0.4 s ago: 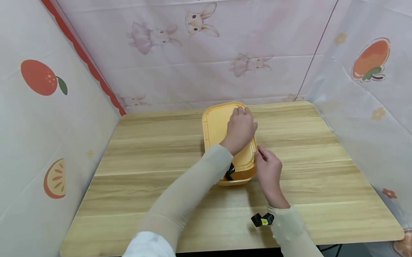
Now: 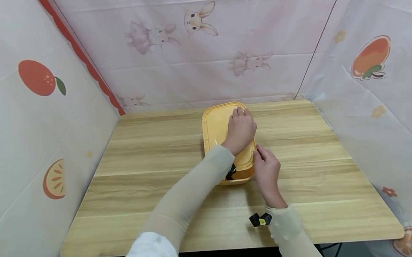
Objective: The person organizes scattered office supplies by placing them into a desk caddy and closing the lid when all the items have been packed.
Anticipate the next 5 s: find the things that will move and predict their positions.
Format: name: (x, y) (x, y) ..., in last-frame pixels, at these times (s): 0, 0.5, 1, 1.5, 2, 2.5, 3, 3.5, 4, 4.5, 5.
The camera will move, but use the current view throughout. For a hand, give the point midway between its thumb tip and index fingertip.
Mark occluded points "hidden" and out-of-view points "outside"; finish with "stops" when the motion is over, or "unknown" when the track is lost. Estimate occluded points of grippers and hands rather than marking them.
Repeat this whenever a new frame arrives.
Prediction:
yellow plastic lid: (229, 136) (228, 134) (229, 124) (227, 119) (224, 123) (222, 128) (225, 136) (229, 141) (230, 143) (230, 149) (229, 152)
left hand: (246, 118) (244, 112) (235, 103) (223, 101) (214, 106) (203, 109) (197, 119) (198, 127) (204, 129) (205, 136) (206, 140)
right hand: (253, 148) (251, 146) (243, 139) (230, 144) (223, 150) (225, 148) (252, 143) (254, 148) (251, 152) (251, 158) (250, 160)

